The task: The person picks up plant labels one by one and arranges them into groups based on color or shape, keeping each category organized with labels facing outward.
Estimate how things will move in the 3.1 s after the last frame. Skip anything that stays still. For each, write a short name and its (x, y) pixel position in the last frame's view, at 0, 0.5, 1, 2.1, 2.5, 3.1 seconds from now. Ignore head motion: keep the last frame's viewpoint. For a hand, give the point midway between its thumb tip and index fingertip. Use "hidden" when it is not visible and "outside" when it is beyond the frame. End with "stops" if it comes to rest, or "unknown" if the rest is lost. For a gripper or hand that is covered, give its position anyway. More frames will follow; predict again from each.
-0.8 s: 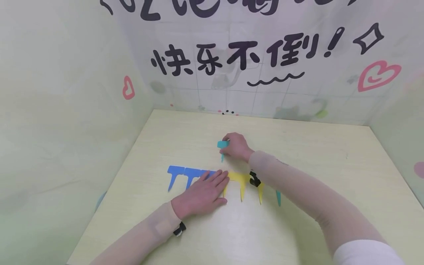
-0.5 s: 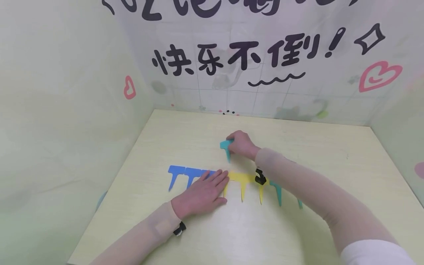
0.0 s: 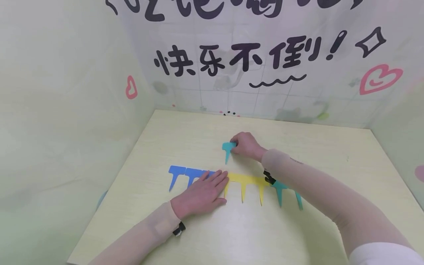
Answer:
teal T-shaped plant label: (229, 149) (237, 144) (250, 151) (292, 174) (304, 179) (317, 188)
right hand: (225, 146) (233, 141) (246, 148) (288, 171) (300, 176) (310, 184)

